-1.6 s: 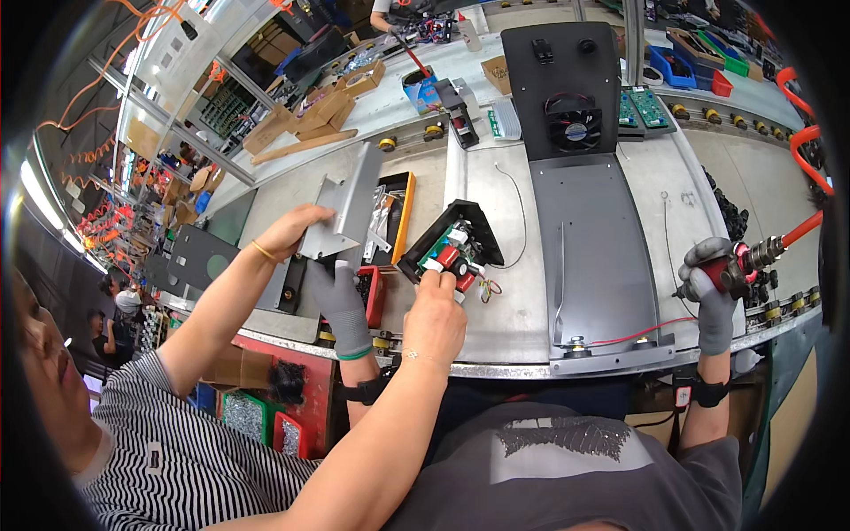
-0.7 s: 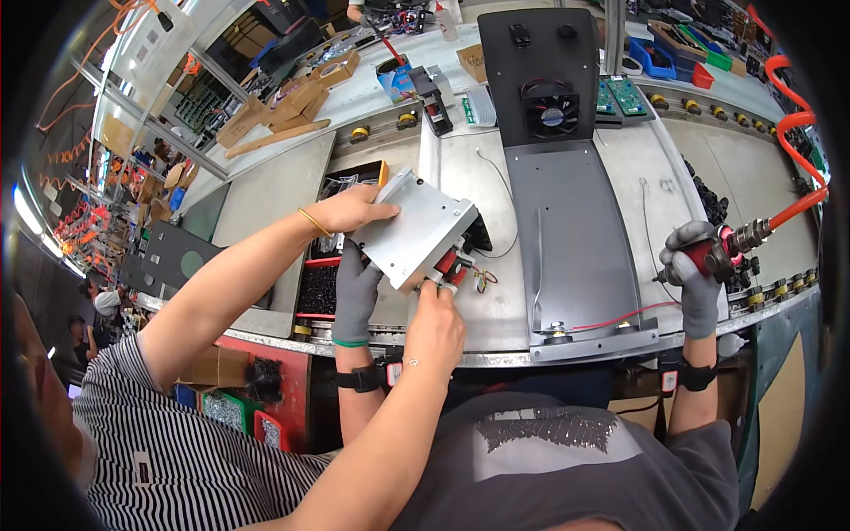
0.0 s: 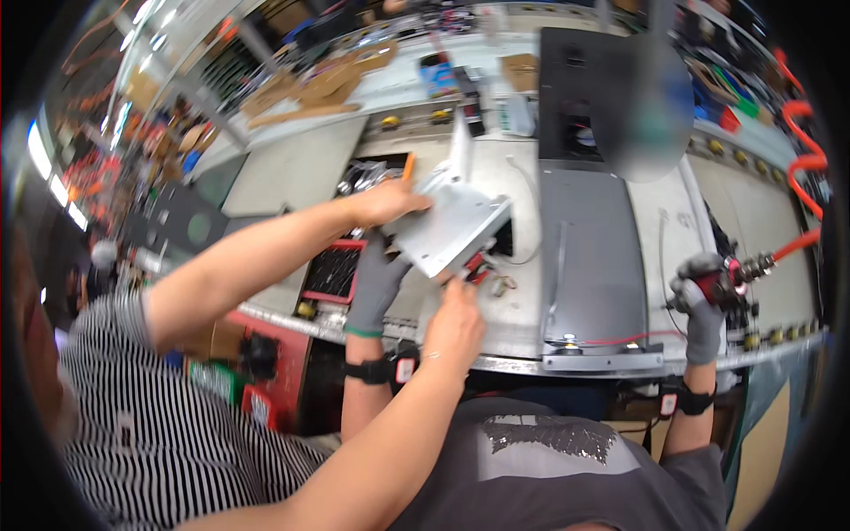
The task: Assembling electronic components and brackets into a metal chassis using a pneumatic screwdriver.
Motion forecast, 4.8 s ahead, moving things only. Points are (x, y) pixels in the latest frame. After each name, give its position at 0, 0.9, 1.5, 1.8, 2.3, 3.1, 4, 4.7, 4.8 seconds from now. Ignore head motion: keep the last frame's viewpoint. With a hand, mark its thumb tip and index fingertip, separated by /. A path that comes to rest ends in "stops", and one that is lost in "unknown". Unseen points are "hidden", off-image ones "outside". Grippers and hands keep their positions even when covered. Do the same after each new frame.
red pneumatic screwdriver: (719, 283) (740, 259) (748, 174) (635, 113) (527, 94) (558, 98) (483, 87) (498, 98) (507, 87)
silver metal bracket plate: (449, 226) (462, 222) (462, 222) (462, 222) (462, 222) (462, 222) (471, 229) (465, 224) (465, 224)
left hand: (461, 325)/(454, 314) (468, 325)/(462, 312) (352, 291)/(355, 277) (390, 264)/(398, 233) (400, 217)/(420, 200) (411, 227)/(420, 223) (460, 220)/(436, 217) (464, 216)/(444, 211) (457, 219)/(435, 216)
right hand: (687, 289)/(698, 266) (710, 260)/(717, 236) (763, 170)/(736, 121) (702, 108)/(624, 39) (502, 128)/(479, 52) (484, 149)/(478, 103) (443, 117)/(445, 102) (472, 129)/(462, 112) (471, 117)/(456, 97)

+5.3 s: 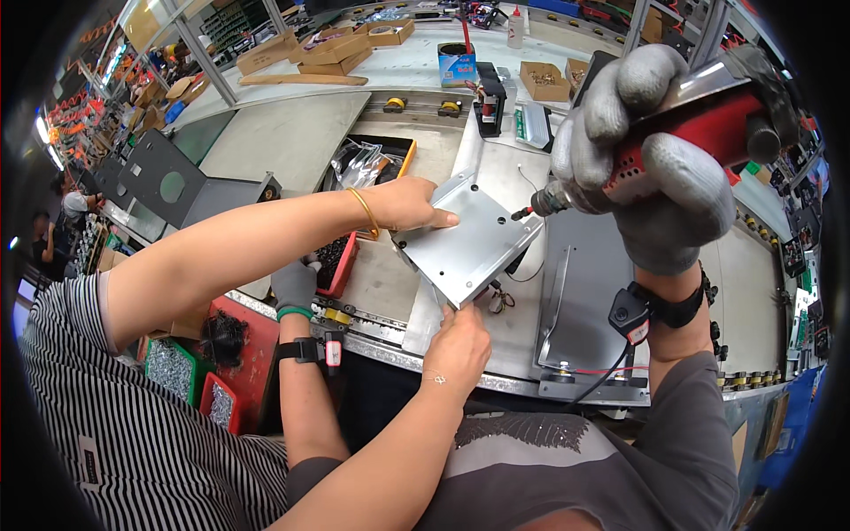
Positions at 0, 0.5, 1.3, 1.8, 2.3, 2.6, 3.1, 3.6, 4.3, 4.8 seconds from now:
red pneumatic screwdriver: (671, 143) (656, 174) (585, 233) (490, 165) (427, 159) (433, 170) (756, 204) (673, 309) (655, 304) (659, 304)
silver metal bracket plate: (467, 240) (467, 240) (467, 240) (448, 273) (459, 273) (456, 276) (449, 233) (357, 176) (407, 258) hidden
black module with heatsinks and wires: (503, 268) (503, 268) (503, 268) (503, 268) (503, 268) (503, 268) (503, 268) (449, 223) (491, 271) (503, 259)
left hand: (456, 234)/(437, 229) (371, 291)/(383, 287) (390, 250)/(415, 258) (407, 244)/(382, 233) (399, 240)/(388, 228) (396, 245)/(386, 229) (455, 334)/(448, 331) (421, 226)/(419, 240) (392, 255)/(397, 256) (426, 247)/(433, 206)
right hand: (671, 153)/(625, 74) (630, 199)/(582, 107) (481, 318)/(476, 211) (412, 234)/(402, 185) (375, 222)/(382, 177) (386, 229)/(386, 185) (766, 177)/(730, 131) (667, 332)/(678, 317) (652, 331)/(669, 307) (653, 316)/(675, 291)

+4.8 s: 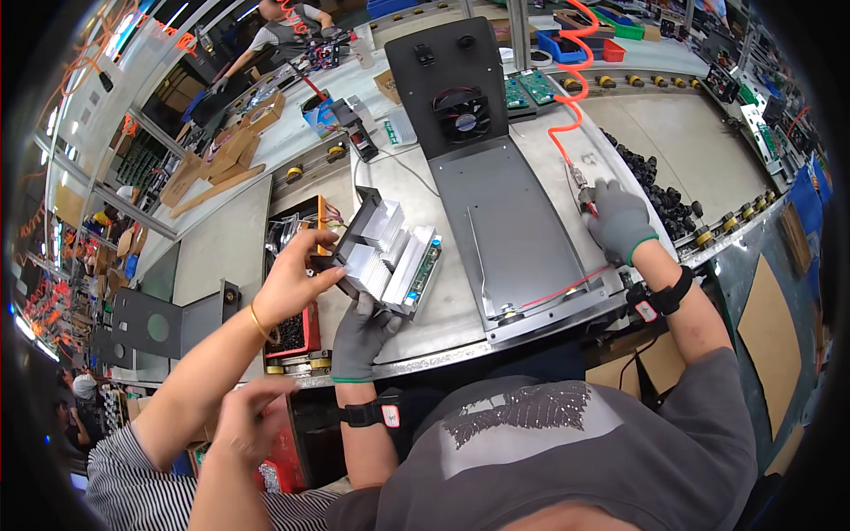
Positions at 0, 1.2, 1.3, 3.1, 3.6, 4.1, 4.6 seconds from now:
red pneumatic screwdriver: (588, 206) (589, 229) stops
black module with heatsinks and wires: (385, 255) (476, 135) (491, 139) (476, 182) (472, 165) (460, 163) (476, 172)
left hand: (337, 278)/(327, 245) (458, 145)/(423, 127) (476, 151)/(444, 133) (438, 276)/(427, 277) (476, 219)/(432, 195) (472, 211)/(445, 196) (471, 240)/(443, 214)
right hand: (587, 219)/(597, 185) (495, 114)/(460, 75) (506, 116)/(471, 78) (487, 149)/(520, 140) (475, 140)/(506, 138) (483, 129)/(506, 128) (504, 137)/(527, 140)

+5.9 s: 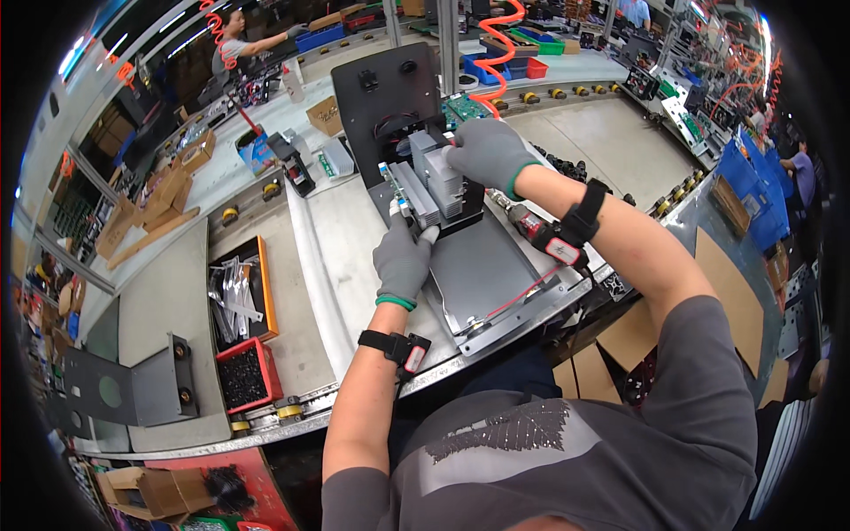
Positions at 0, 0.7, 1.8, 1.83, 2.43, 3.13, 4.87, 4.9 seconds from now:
red pneumatic screwdriver: (534, 227) (524, 228) (632, 195) (638, 197) (419, 333) (450, 281) (490, 225) (488, 228)
black module with heatsinks and wires: (430, 183) (462, 181) (521, 126) stops
small black heatsink module: (292, 163) (292, 163) (292, 163) (292, 163) (292, 163) (381, 149) (377, 123) (366, 125)
left hand: (435, 230)/(403, 219) (416, 233)/(394, 230) (349, 321)/(314, 306) (338, 339)/(304, 327) (381, 358)/(373, 345) (400, 122)/(391, 122) (364, 129)/(364, 106) (351, 130)/(351, 106)
right hand: (454, 154)/(466, 153) (534, 249)/(538, 232) (624, 224)/(592, 200) (636, 231)/(601, 201) (435, 361)/(418, 325) (456, 304)/(461, 269) (491, 206)/(500, 187) (489, 178)/(497, 164)

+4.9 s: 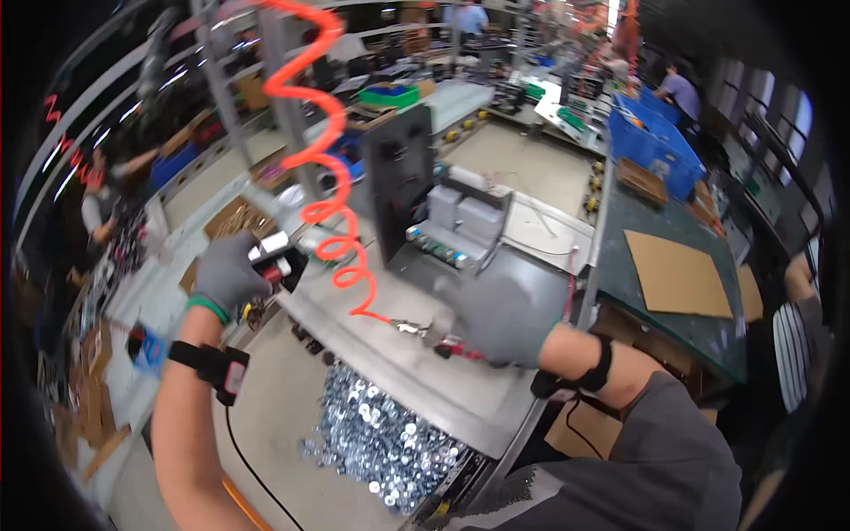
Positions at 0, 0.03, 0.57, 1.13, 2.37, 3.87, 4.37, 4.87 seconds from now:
red pneumatic screwdriver: (462, 345) (462, 349) (462, 349) (462, 349) (462, 349) (462, 349) (470, 322) (419, 368)
small black heatsink module: (275, 262) (263, 269) (121, 438) (129, 475) hidden hidden (240, 411) (240, 411)
gray plate with green circuit board: hidden hidden hidden hidden (150, 471) (150, 513) stops
narrow circuit board with aluminum heatsink: (323, 252) (323, 252) (323, 252) (323, 252) (323, 252) outside (327, 380) (327, 380)
left hand: (269, 284)/(257, 252) (255, 292)/(242, 258) (122, 459)/(101, 437) (127, 483)/(112, 475) (148, 503)/(145, 497) outside/(141, 526) outside outside
right hand: (457, 328)/(455, 300) (448, 303)/(447, 280) (338, 207)/(343, 200) (369, 154)/(379, 144) (315, 225)/(314, 208) (401, 222)/(394, 231) (484, 354)/(490, 320) (441, 388)/(438, 358)

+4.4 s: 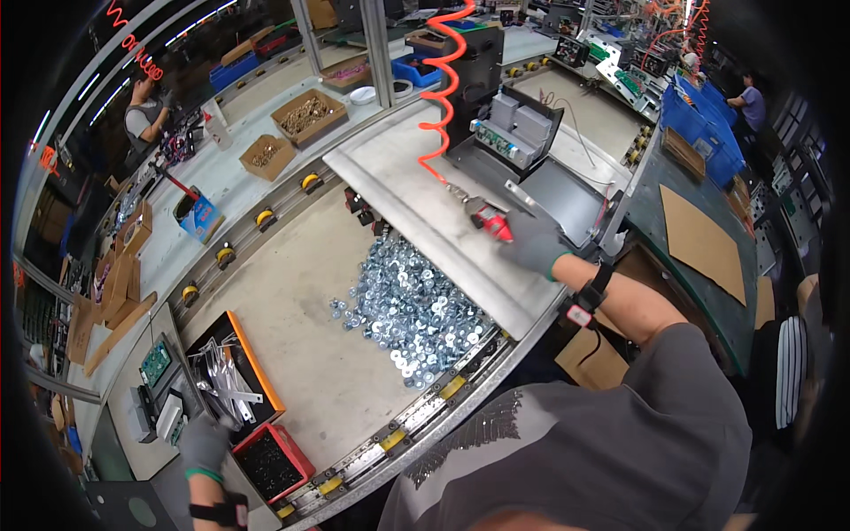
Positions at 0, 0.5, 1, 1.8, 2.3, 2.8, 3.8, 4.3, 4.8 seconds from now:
red pneumatic screwdriver: (493, 220) (441, 252) (531, 172) (518, 201) (529, 214) (529, 214) (513, 204) (496, 183) hidden
dark gray L-shaped chassis with round hole: (133, 508) (133, 508) (133, 508) (133, 508) (286, 392) (236, 386) (217, 354) stops
silver metal bracket plate: hidden hidden hidden hidden hidden hidden outside (318, 467) (421, 344)
left hand: (226, 422)/(214, 432) (227, 444)/(227, 458) (268, 420)/(273, 440) (470, 368)/(445, 332) (313, 449)/(289, 436) (221, 408)/(203, 391) outside (414, 475)/(392, 466) (493, 349)/(488, 328)
right hand: (501, 255)/(512, 227) (458, 278)/(459, 252) (534, 191)/(537, 172) (526, 216)/(530, 195) (441, 308)/(436, 269) (418, 355)/(413, 351) (524, 213)/(510, 186) (502, 201)/(493, 170) (409, 237)/(375, 208)

